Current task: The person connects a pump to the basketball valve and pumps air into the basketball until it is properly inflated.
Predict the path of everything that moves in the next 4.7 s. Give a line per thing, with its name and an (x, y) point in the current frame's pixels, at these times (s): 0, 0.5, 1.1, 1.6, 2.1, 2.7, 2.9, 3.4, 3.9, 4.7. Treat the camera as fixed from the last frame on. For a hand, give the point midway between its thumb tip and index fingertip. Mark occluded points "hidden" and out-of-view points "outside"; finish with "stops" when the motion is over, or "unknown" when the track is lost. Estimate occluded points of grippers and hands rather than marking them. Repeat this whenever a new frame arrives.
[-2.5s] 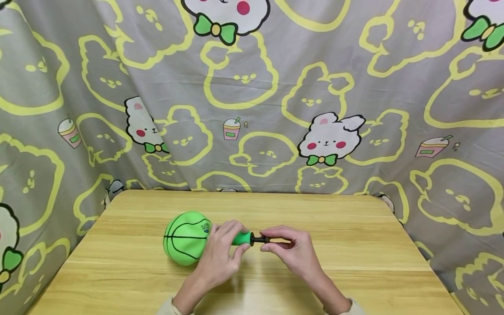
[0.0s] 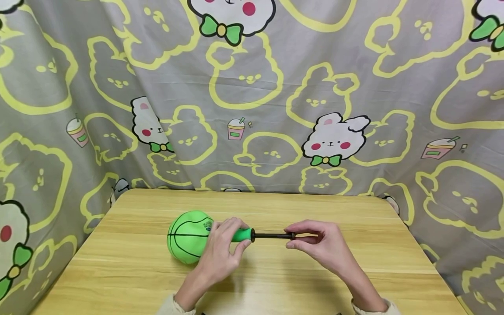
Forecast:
right hand: (289, 240) (274, 242) (265, 245) (272, 242) (287, 239) (297, 237) (293, 238) (280, 240) (269, 242) (271, 244)

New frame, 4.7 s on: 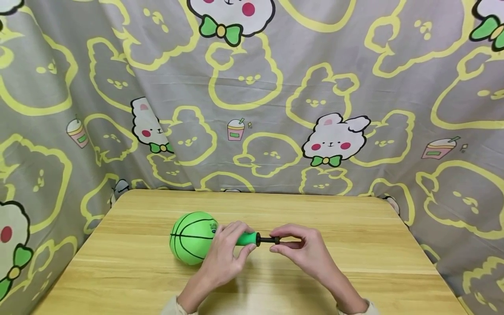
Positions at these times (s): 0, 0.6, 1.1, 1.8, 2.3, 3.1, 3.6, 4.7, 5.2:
right hand: (271, 245) (291, 240) (299, 239) (279, 240) (266, 242) (275, 243) (298, 240) (289, 241) (272, 243)

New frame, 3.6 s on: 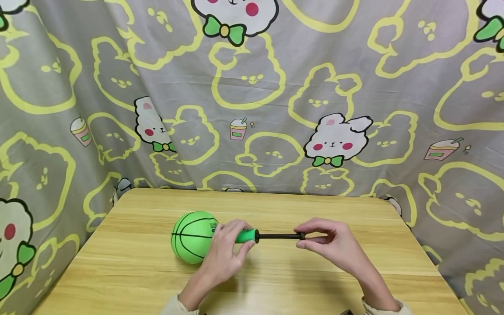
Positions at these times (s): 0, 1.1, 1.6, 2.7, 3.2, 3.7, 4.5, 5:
right hand: (300, 240) (291, 240) (275, 242) (282, 240) (300, 237) (294, 237) (269, 244) (271, 245)

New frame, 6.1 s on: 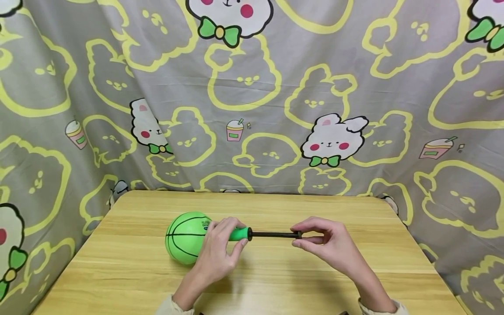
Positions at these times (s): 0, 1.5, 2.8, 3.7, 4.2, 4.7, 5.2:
left hand: (247, 237) (256, 246) (248, 237) (250, 239) (255, 245) (255, 244) (247, 237)
right hand: (296, 240) (265, 246) (296, 238) (281, 239) (267, 245) (266, 245) (284, 238)

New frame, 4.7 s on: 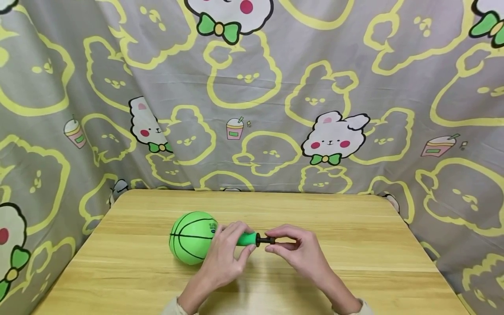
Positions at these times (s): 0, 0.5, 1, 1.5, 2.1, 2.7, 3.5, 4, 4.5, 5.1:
green and black hand pump: (253, 239) (249, 233) (247, 231) (247, 232) (250, 236) (253, 241) (250, 234) (244, 229) (245, 230) (249, 235)
left hand: (255, 243) (247, 237) (245, 235) (246, 235) (252, 240) (257, 245) (250, 237) (243, 233) (245, 234) (250, 239)
right hand: (267, 244) (285, 238) (294, 238) (291, 237) (274, 241) (266, 246) (279, 241) (292, 236) (291, 235) (274, 239)

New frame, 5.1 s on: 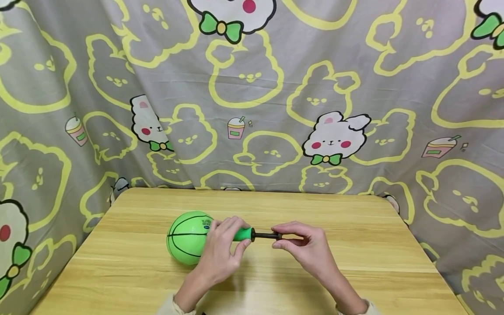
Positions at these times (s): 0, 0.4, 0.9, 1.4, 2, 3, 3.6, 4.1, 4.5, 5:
right hand: (275, 238) (266, 242) (270, 242) (287, 238) (297, 237) (270, 242) (266, 244) (283, 239) (296, 236) (295, 235)

